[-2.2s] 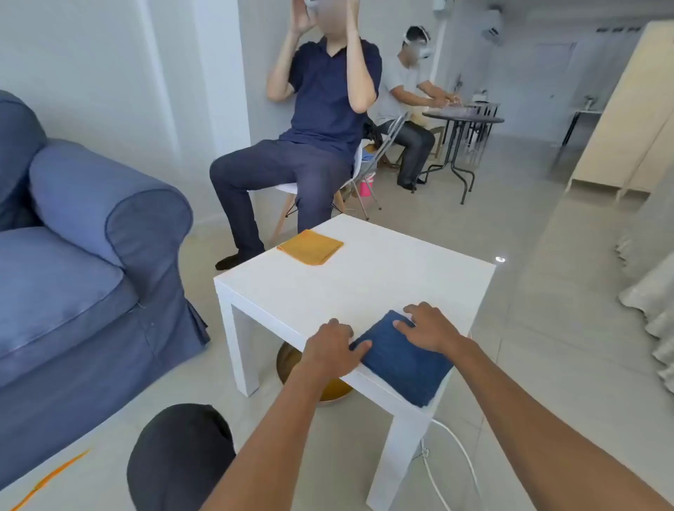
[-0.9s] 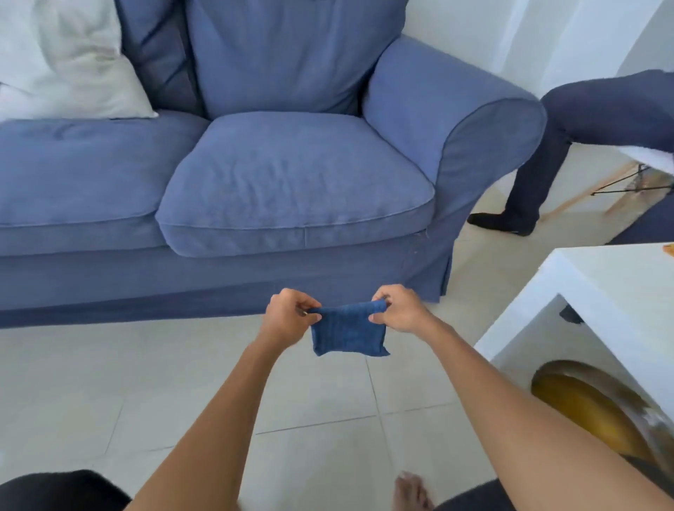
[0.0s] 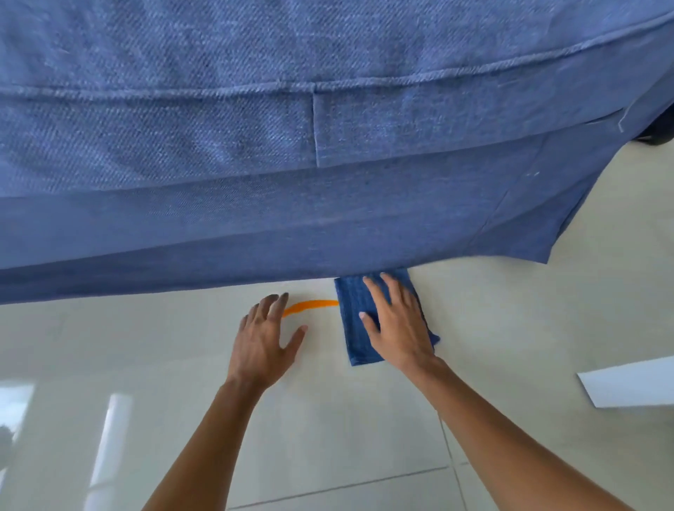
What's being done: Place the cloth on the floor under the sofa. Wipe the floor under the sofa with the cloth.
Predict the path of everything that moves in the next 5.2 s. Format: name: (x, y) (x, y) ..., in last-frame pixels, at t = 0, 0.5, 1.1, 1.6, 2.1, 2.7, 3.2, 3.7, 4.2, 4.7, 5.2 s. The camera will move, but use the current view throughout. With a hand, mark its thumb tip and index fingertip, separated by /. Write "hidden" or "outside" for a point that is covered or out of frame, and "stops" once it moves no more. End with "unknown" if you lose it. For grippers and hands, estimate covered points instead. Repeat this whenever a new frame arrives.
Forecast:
blue cloth: (382, 317) (358, 308) (333, 323) (329, 331) (310, 312) (319, 339) (305, 319) (308, 371) (317, 319) (285, 333) (292, 349)
left hand: (303, 326)/(282, 294) (268, 362)/(229, 317) (245, 381)/(203, 342) (246, 381)/(204, 342) (237, 380)/(202, 343) (227, 380)/(201, 344) (228, 379)/(196, 345) (225, 379)/(194, 347) stops
right hand: (366, 313)/(374, 280) (322, 305)/(330, 275) (306, 335)/(303, 303) (305, 344)/(299, 311) (275, 321)/(279, 288) (299, 361)/(285, 329) (270, 332)/(275, 298) (285, 404)/(272, 364) (287, 329)/(293, 296) (265, 353)/(248, 327) (263, 367)/(250, 332)

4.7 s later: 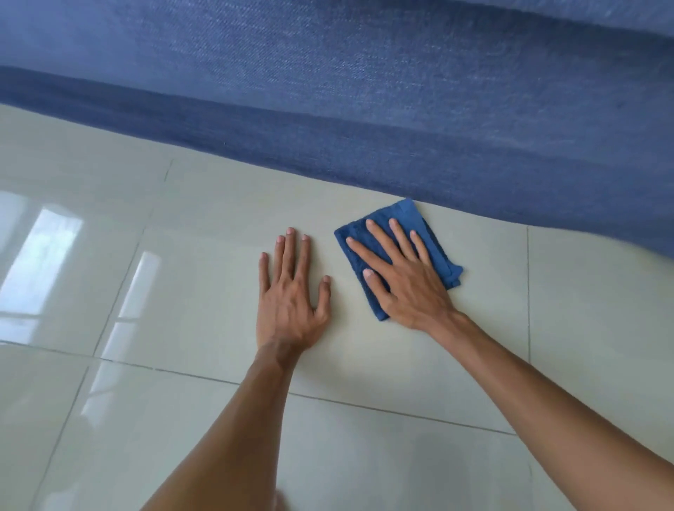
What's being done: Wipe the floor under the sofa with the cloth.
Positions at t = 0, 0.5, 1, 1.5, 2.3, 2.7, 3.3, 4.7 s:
blue cloth: (396, 257) (400, 276) (398, 280) (399, 277) (398, 248) (423, 253) (446, 304) (433, 272)
right hand: (369, 271)/(356, 238) (364, 284)/(358, 245) (360, 284)/(362, 245) (359, 277)/(361, 239) (358, 246)/(367, 212) (386, 246)/(400, 215) (407, 307)/(417, 269) (389, 275)/(405, 237)

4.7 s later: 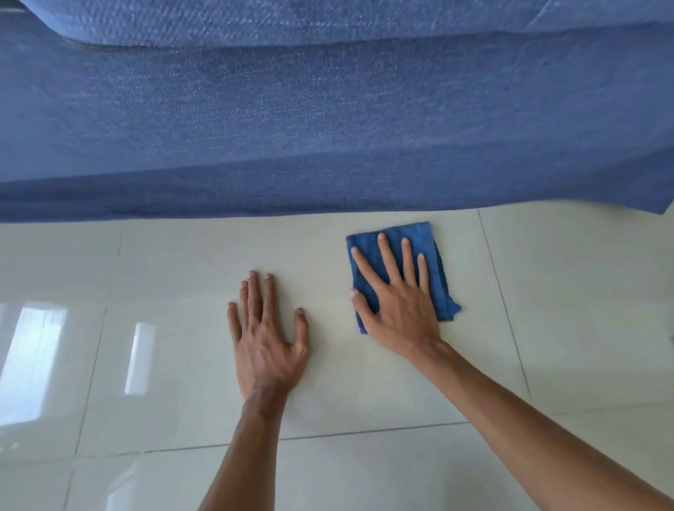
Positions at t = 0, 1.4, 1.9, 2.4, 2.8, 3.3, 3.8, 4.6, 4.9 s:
blue cloth: (400, 276) (418, 284) (427, 251) (388, 248) (388, 300) (386, 259) (368, 250) (427, 279) (380, 257)
right hand: (359, 290)/(365, 249) (388, 304)/(381, 264) (390, 248)/(403, 216) (352, 247)/(355, 217) (349, 294)/(343, 260) (346, 245)/(357, 212) (328, 248)/(333, 212) (394, 291)/(387, 254) (339, 260)/(344, 224)

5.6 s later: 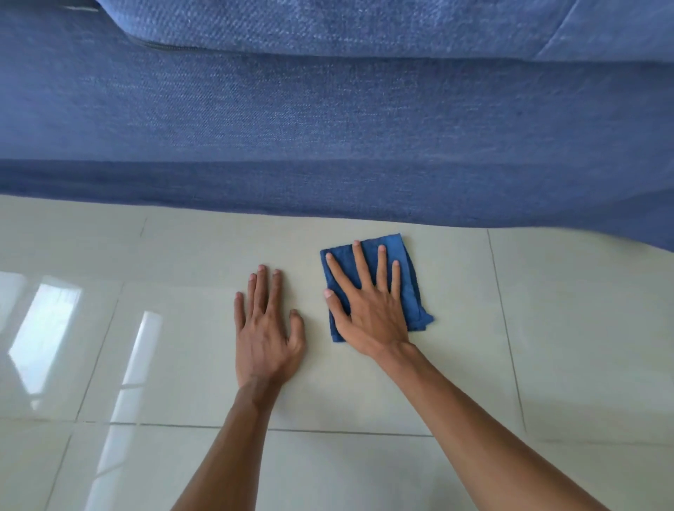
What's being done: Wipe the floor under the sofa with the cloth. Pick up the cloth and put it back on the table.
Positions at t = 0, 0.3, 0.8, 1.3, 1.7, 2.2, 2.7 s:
blue cloth: (372, 288) (368, 296) (373, 299) (556, 197) hidden hidden hidden
left hand: (293, 313)/(274, 270) (311, 272)/(296, 253) (328, 259)/(326, 256) (435, 125)/(447, 136) unknown
right hand: (330, 293)/(333, 257) (388, 256)/(394, 231) (400, 254)/(394, 244) outside/(660, 146) unknown

